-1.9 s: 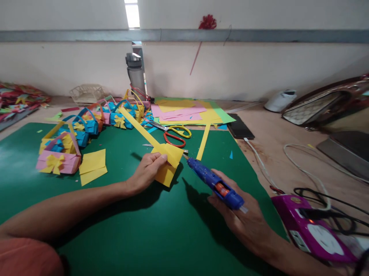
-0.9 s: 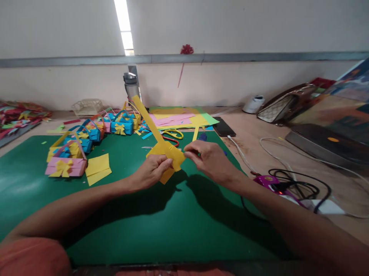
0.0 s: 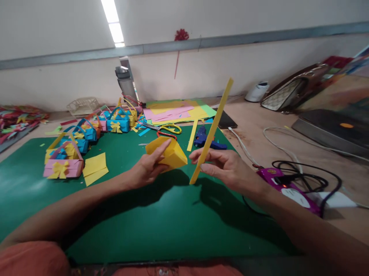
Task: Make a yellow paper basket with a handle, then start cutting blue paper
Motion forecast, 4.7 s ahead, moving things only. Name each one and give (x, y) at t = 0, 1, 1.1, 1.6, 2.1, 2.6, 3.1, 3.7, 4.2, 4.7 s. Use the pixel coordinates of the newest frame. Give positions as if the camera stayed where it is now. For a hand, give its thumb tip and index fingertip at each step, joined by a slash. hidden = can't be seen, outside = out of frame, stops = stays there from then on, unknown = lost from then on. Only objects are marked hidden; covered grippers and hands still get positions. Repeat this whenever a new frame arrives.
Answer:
folded yellow paper basket body: (169, 153) (172, 156) (172, 156) (172, 156) (172, 159) (171, 157) (171, 159) (172, 159) (175, 158) (180, 162)
long yellow paper handle strip: (212, 131) (221, 144) (222, 143) (226, 149) (220, 149) (227, 151) (210, 156) (216, 147) (264, 147) (272, 147)
left hand: (167, 165)/(174, 151) (169, 170)/(183, 159) (169, 171)/(184, 161) (173, 170)/(183, 161) (175, 170)/(177, 168) (173, 171)/(181, 167) (171, 171)/(180, 168) (172, 170)/(181, 167) (176, 170)/(186, 165) (181, 173)/(189, 167)
right hand: (199, 164)/(193, 163) (198, 178)/(196, 182) (197, 178)/(196, 183) (196, 181)/(193, 185) (195, 184)/(192, 187) (195, 185)/(192, 189) (194, 191)/(192, 193) (196, 184)/(190, 185) (213, 163)/(212, 164) (214, 162)/(214, 165)

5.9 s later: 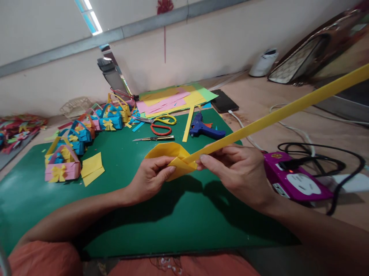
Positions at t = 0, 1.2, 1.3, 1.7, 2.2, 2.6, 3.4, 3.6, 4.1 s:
folded yellow paper basket body: (172, 160) (180, 172) (180, 172) (180, 172) (181, 172) (181, 175) (176, 176) (176, 177) (176, 174)
long yellow paper handle strip: (271, 119) (265, 102) (265, 102) (262, 101) (263, 90) (272, 115) (201, 210) (189, 211) (181, 212)
left hand: (176, 167)/(184, 163) (190, 168)/(190, 167) (191, 166)/(190, 169) (189, 165)/(188, 171) (192, 161)/(187, 170) (191, 157)/(183, 172) (184, 154)/(183, 162) (183, 153)/(177, 163) (182, 152)/(176, 161)
right hand: (200, 155)/(199, 159) (195, 155)/(191, 159) (195, 155)/(191, 159) (194, 155)/(190, 158) (193, 157)/(187, 157) (194, 155)/(189, 154) (192, 156)/(185, 155) stops

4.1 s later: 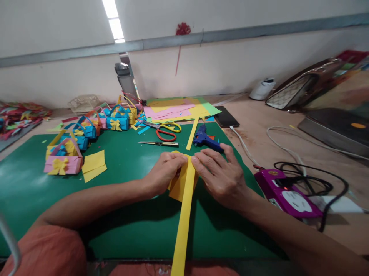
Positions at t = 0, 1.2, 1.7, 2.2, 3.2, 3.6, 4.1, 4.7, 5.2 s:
folded yellow paper basket body: (181, 179) (177, 149) (173, 147) (176, 150) (179, 155) (179, 156) (188, 172) (176, 142) (177, 144)
long yellow paper handle strip: (184, 216) (168, 204) (158, 203) (160, 206) (167, 203) (168, 206) (178, 204) (192, 179) (194, 182)
left hand: (189, 159)/(182, 167) (196, 160)/(182, 175) (191, 160)/(182, 173) (192, 164)/(184, 175) (192, 167)/(180, 175) (194, 167)/(179, 177) (197, 176)/(190, 180) (180, 138)/(178, 143) (181, 138)/(178, 144)
right hand: (202, 167)/(189, 162) (198, 160)/(200, 161) (193, 158)/(195, 164) (194, 161)/(196, 164) (195, 161)/(196, 166) (192, 161)/(198, 169) (196, 151)/(199, 159) (191, 157)/(198, 171) (185, 165)/(197, 180)

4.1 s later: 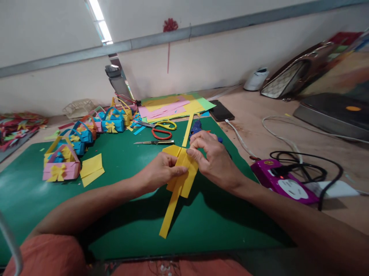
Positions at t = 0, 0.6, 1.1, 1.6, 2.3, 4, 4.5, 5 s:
folded yellow paper basket body: (182, 169) (168, 140) (169, 141) (169, 141) (155, 137) (142, 131) stops
long yellow paper handle strip: (174, 200) (186, 175) (189, 178) (188, 176) (173, 170) (150, 165) (148, 164) (146, 168)
red and yellow handled scissors: (157, 127) (157, 127) (157, 127) (157, 127) (157, 127) (163, 107) (185, 145) (179, 165)
left hand: (192, 171)/(185, 176) (172, 135)/(171, 140) (173, 135)/(171, 141) (173, 137)/(172, 140) (163, 144)/(163, 145) (147, 138)/(146, 139) (145, 138)/(140, 138) (146, 138)/(140, 138)
right hand: (189, 147)/(193, 155) (183, 153)/(193, 167) (179, 161)/(192, 175) (178, 162)/(184, 171) (177, 169)/(183, 178) (156, 112)/(161, 110) (188, 159)/(185, 145) (179, 178)/(182, 170)

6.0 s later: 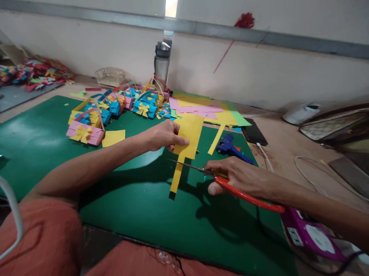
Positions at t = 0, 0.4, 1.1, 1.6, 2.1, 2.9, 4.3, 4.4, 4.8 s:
folded yellow paper basket body: (189, 135) (188, 135) (184, 121) (182, 112) (191, 128) (204, 155) (202, 176) (201, 176) (198, 181)
long yellow paper handle strip: (178, 172) (177, 171) (179, 146) (179, 140) (190, 149) (209, 173) hidden hidden hidden
red and yellow handled scissors: (219, 177) (217, 176) (206, 170) (202, 166) (175, 177) stops
left hand: (188, 144)/(185, 142) (187, 143)/(184, 143) (183, 131)/(180, 129) (183, 123)/(181, 122) (194, 134)/(194, 129) (211, 158)/(205, 145) (208, 167)/(210, 170) (207, 166)/(209, 171) (209, 171)/(209, 176)
right hand: (203, 189)/(212, 182) (203, 186)/(212, 182) (196, 186)/(196, 171) (191, 174)/(193, 162) (193, 159)/(197, 163) (220, 177)/(214, 168) (226, 175)/(219, 178) (226, 175)/(219, 178) (223, 176)/(217, 180)

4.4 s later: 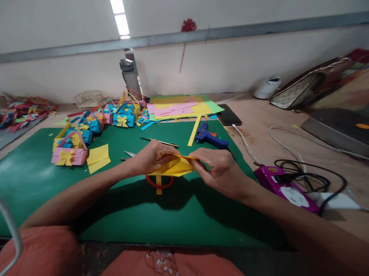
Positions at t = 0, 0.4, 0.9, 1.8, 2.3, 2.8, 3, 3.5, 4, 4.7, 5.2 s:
folded yellow paper basket body: (174, 166) (173, 171) (133, 163) (129, 178) (134, 173) (132, 176) (132, 177) (133, 178) (134, 177) (150, 180) (163, 181)
long yellow paper handle strip: hidden hidden (150, 143) (149, 154) (153, 152) (154, 157) (154, 158) (156, 159) (156, 157) hidden hidden
red and yellow handled scissors: (157, 179) (157, 179) (159, 168) (166, 159) (186, 164) (187, 179) (187, 180) (187, 181) (187, 177) (180, 183) (180, 183)
left hand: (176, 155)/(182, 160) (180, 160)/(184, 164) (143, 149)/(146, 149) (141, 165)/(144, 166) (142, 160)/(142, 167) (142, 165)/(144, 167) (142, 166)/(144, 169) (142, 166)/(146, 168) (142, 163)/(145, 169) (158, 166)/(162, 168) (168, 165)/(172, 168)
right hand: (192, 159)/(189, 163) (191, 161)/(190, 166) (173, 160)/(173, 161) (161, 168)/(158, 156) (178, 189)/(178, 158) (177, 190)/(175, 177) (174, 190)/(173, 178) (173, 190)/(174, 180) (173, 184)/(177, 180) (173, 167)/(167, 169) (181, 167)/(178, 170)

